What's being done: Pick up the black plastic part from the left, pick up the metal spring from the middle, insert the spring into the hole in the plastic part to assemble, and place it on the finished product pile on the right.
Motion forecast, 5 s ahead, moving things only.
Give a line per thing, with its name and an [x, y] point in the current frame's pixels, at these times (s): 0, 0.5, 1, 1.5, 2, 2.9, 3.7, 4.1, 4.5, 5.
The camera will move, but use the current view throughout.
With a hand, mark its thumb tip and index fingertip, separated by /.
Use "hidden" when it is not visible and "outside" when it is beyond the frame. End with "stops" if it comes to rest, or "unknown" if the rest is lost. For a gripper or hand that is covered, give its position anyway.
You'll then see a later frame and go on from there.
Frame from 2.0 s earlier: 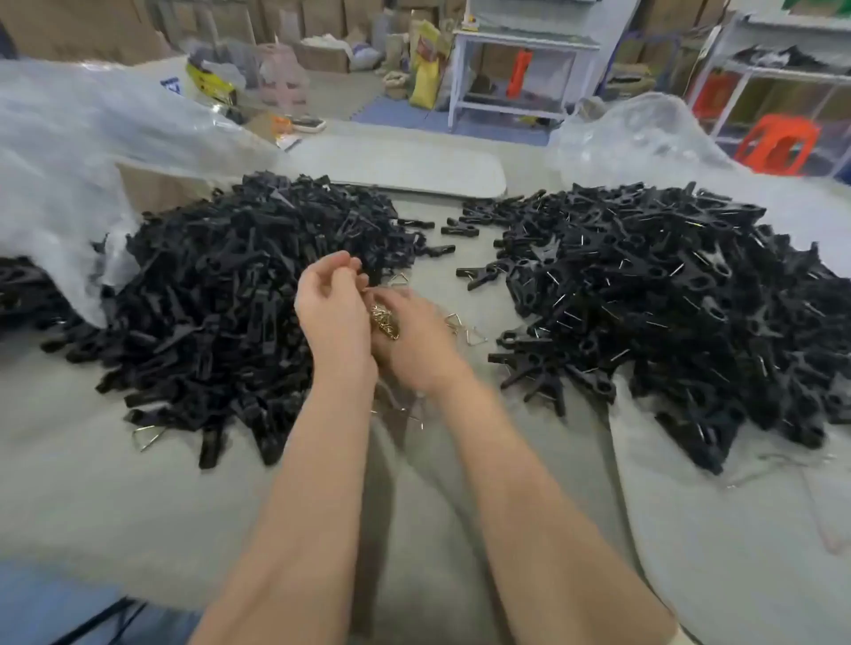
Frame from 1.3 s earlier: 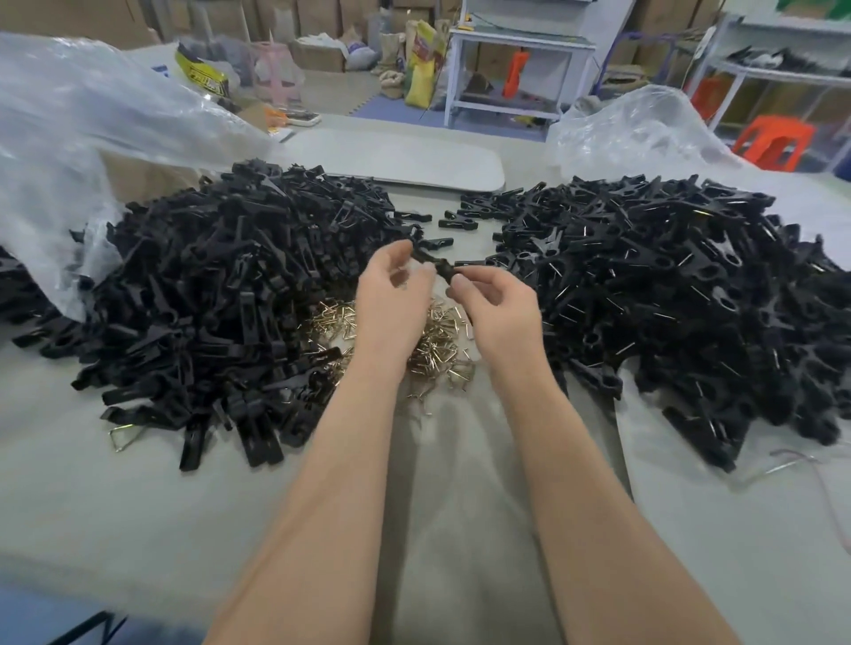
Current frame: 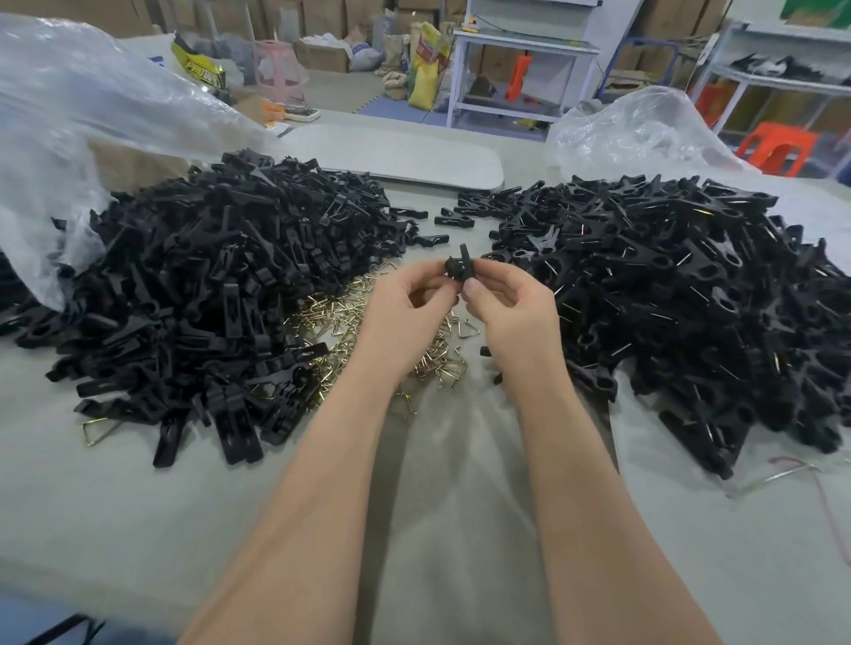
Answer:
black plastic clip half: [452, 269] [455, 268] [442, 259] [445, 267] [448, 266] [354, 228] [457, 256] [452, 258] [415, 266] [406, 262]
black plastic clip half: [465, 265] [464, 265] [452, 263] [462, 266] [465, 265] [360, 230] [461, 260] [455, 261] [427, 274] [414, 278]
metal wire spring: hidden hidden hidden hidden hidden hidden [467, 291] [457, 301] [442, 302] [440, 303]
left hand: [447, 287]/[468, 266] [441, 274]/[455, 266] [449, 271]/[455, 267] [443, 279]/[453, 270] [447, 278]/[455, 271] [350, 241]/[358, 242] [454, 280]/[462, 286] [447, 279]/[446, 279] [419, 282]/[413, 266] [402, 284]/[402, 266]
right hand: [470, 282]/[467, 259] [456, 285]/[454, 270] [451, 277]/[446, 254] [465, 284]/[465, 263] [478, 282]/[470, 262] [400, 347]/[423, 317] [478, 287]/[478, 271] [465, 301]/[458, 292] [447, 297]/[437, 289] [443, 299]/[433, 295]

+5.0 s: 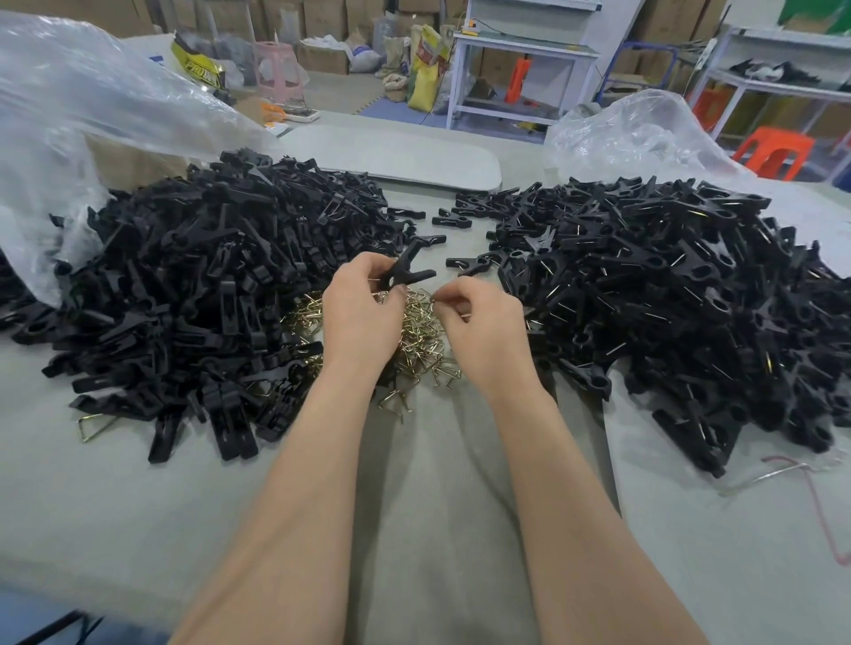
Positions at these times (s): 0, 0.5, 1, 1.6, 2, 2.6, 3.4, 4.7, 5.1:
black plastic clip half: [403, 261] [457, 281] [456, 290] [459, 290] [481, 292] [469, 278] hidden hidden hidden
black plastic clip half: [411, 277] [457, 301] [460, 308] [463, 307] [492, 308] [477, 289] hidden hidden hidden
metal wire spring: [436, 302] [476, 290] [477, 291] [479, 292] [495, 289] [480, 275] hidden hidden hidden
black plastic clip half: hidden hidden hidden hidden hidden hidden hidden [359, 243] [388, 254]
black plastic clip half: hidden hidden hidden hidden hidden hidden [388, 373] [423, 293] [441, 284]
left hand: [399, 282]/[398, 265] [439, 304]/[447, 285] [441, 307]/[454, 291] [449, 307]/[457, 290] [477, 323]/[481, 300] [478, 301]/[478, 278] [361, 267]/[372, 272] [366, 243]/[359, 239] [392, 258]/[387, 254]
right hand: [439, 298]/[430, 294] [475, 273]/[478, 284] [481, 278]/[479, 290] [486, 281]/[485, 295] [492, 276]/[453, 309] [485, 255]/[425, 308] [382, 384]/[364, 357] [399, 289]/[415, 273] [439, 284]/[433, 265]

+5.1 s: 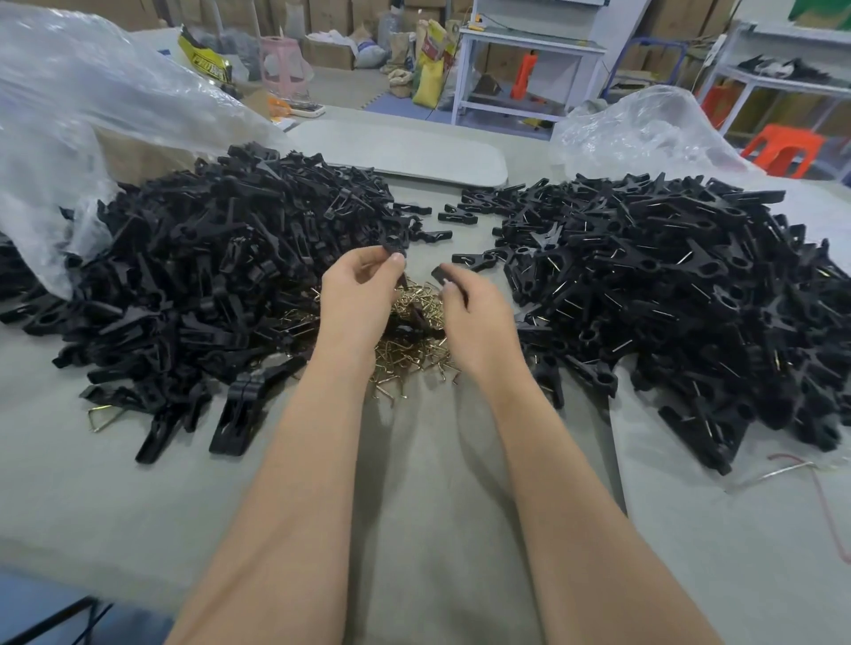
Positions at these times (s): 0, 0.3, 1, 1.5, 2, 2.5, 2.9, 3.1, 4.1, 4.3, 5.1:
black plastic clip half: [395, 249] [431, 254] [432, 257] [432, 249] [435, 259] [438, 271] [405, 240] [356, 210] [374, 252] [373, 224] [437, 266]
black plastic clip half: [447, 279] [442, 248] [448, 257] [476, 250] [454, 259] [450, 264] [414, 242] [361, 214] [378, 256] [379, 228] [440, 284]
metal wire spring: hidden hidden hidden hidden hidden hidden hidden hidden [420, 305] [438, 284] [474, 265]
left hand: [398, 252]/[394, 248] [435, 266]/[441, 258] [435, 268]/[437, 256] [433, 261]/[437, 248] [436, 272]/[447, 260] [436, 258]/[450, 258] [405, 242]/[404, 235] [360, 238]/[359, 235] [373, 243]/[375, 245] [383, 239]/[379, 239] [422, 287]/[432, 263]
right hand: [445, 279]/[439, 260] [445, 260]/[451, 251] [446, 272]/[456, 249] [467, 262]/[466, 247] [453, 276]/[455, 254] [458, 273]/[442, 255] [458, 265]/[466, 266] [394, 328]/[413, 304] [424, 306]/[424, 310] [443, 281]/[438, 285] [493, 269]/[476, 254]

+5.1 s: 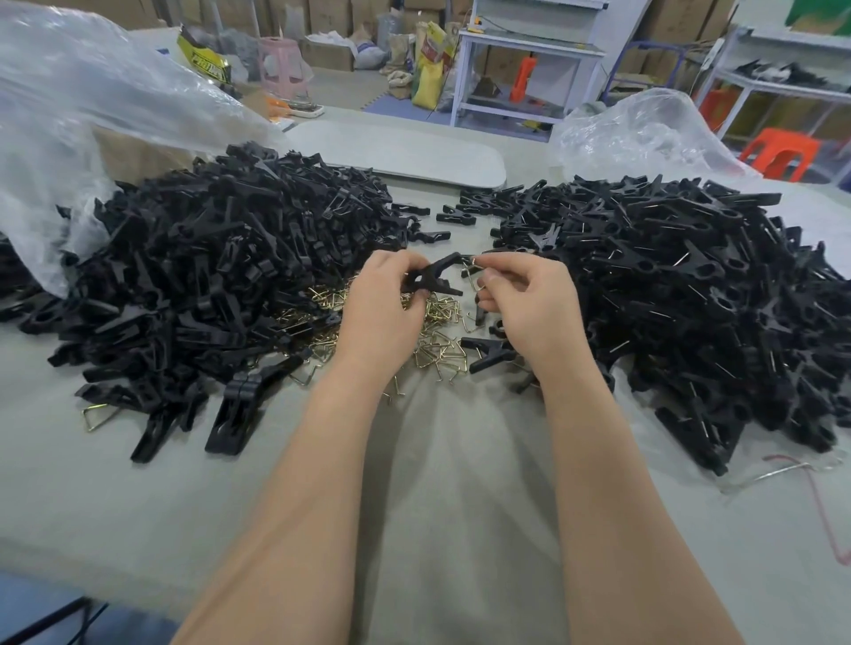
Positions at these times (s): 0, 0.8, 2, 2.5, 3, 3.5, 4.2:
black plastic clip half: [435, 267] [465, 287] [475, 286] [497, 253] hidden hidden hidden
black plastic clip half: [437, 285] [469, 300] [482, 302] [497, 262] hidden hidden hidden
metal wire spring: [471, 266] [484, 282] [491, 290] hidden hidden hidden hidden
black plastic clip half: hidden hidden hidden [427, 285] [420, 283] [470, 259] [459, 271]
left hand: [420, 287]/[429, 264] [458, 311]/[471, 286] [486, 309]/[493, 265] [452, 293]/[440, 246] [379, 284]/[382, 263] [446, 280]/[448, 268] [448, 277]/[450, 268]
right hand: [490, 270]/[474, 256] [484, 279]/[494, 272] [486, 275]/[454, 282] [502, 243]/[492, 262] [454, 303]/[419, 269] [493, 237]/[489, 242] [473, 269]/[462, 254]

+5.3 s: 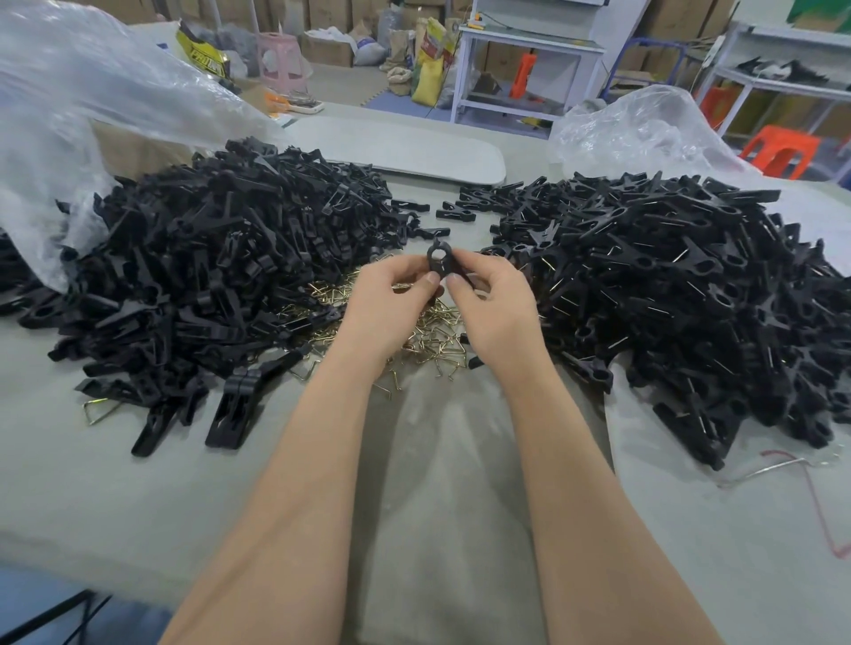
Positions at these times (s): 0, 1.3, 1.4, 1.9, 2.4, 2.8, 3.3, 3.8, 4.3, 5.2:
black plastic clip half: [435, 261] [359, 218] [358, 216] [376, 237] [383, 250] [387, 237] [459, 273] [462, 279] [474, 285] [463, 287]
black plastic clip half: [449, 262] [366, 221] [365, 219] [381, 241] [387, 254] [392, 241] [459, 291] [462, 297] [483, 298] [472, 305]
metal wire spring: hidden hidden [406, 310] [412, 291] [418, 289] [437, 289] [480, 279] [480, 286] [488, 279] [483, 293]
left hand: [432, 275]/[450, 258] [362, 226]/[371, 229] [361, 226]/[370, 233] [380, 233]/[379, 242] [381, 237]/[386, 243] [394, 248]/[384, 242] [440, 291]/[449, 270] [446, 296]/[455, 279] [469, 311]/[472, 290] [473, 310]/[477, 276]
right hand: [449, 274]/[439, 248] [405, 308]/[401, 313] [411, 303]/[407, 307] [412, 293]/[413, 293] [425, 290]/[414, 284] [441, 283]/[443, 286] [483, 266]/[483, 276] [481, 271]/[481, 285] [482, 265]/[475, 291] [471, 253]/[449, 315]

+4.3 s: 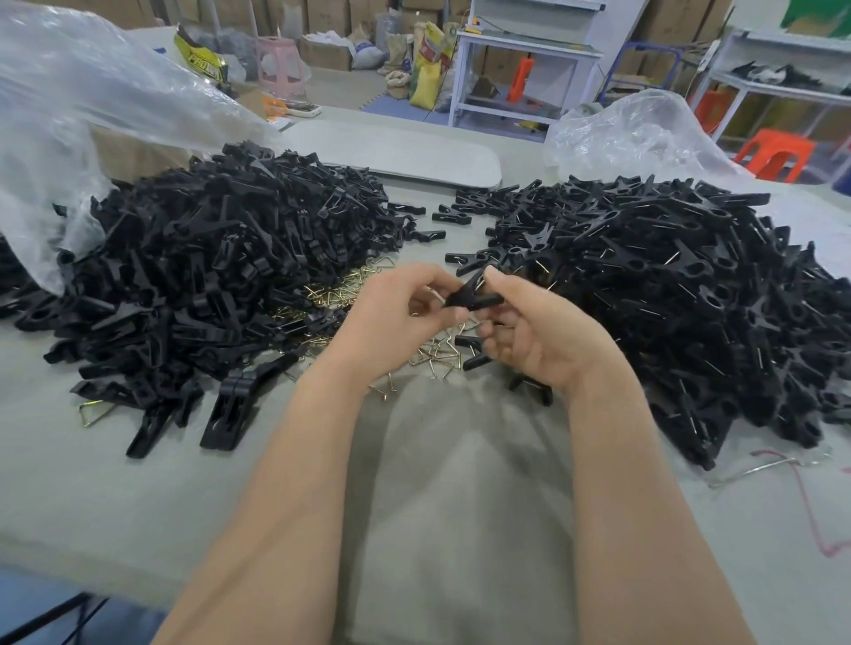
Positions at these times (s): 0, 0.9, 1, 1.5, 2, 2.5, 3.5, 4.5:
black plastic clip half: hidden hidden hidden hidden [394, 246] [285, 216] [421, 263] [381, 242]
black plastic clip half: hidden hidden hidden hidden hidden [347, 275] [437, 261] [396, 251]
left hand: [463, 313]/[465, 292] [467, 312]/[470, 279] [465, 306]/[468, 260] [297, 256]/[299, 227] [391, 243]/[399, 242] [289, 221]/[279, 204] [427, 273]/[433, 263] [384, 231]/[385, 236]
right hand: [476, 267]/[469, 293] [465, 256]/[443, 317] [454, 277]/[457, 304] [359, 322]/[353, 284] [387, 270]/[381, 256] [340, 282]/[338, 266] [443, 273]/[443, 264] [428, 283]/[441, 274]

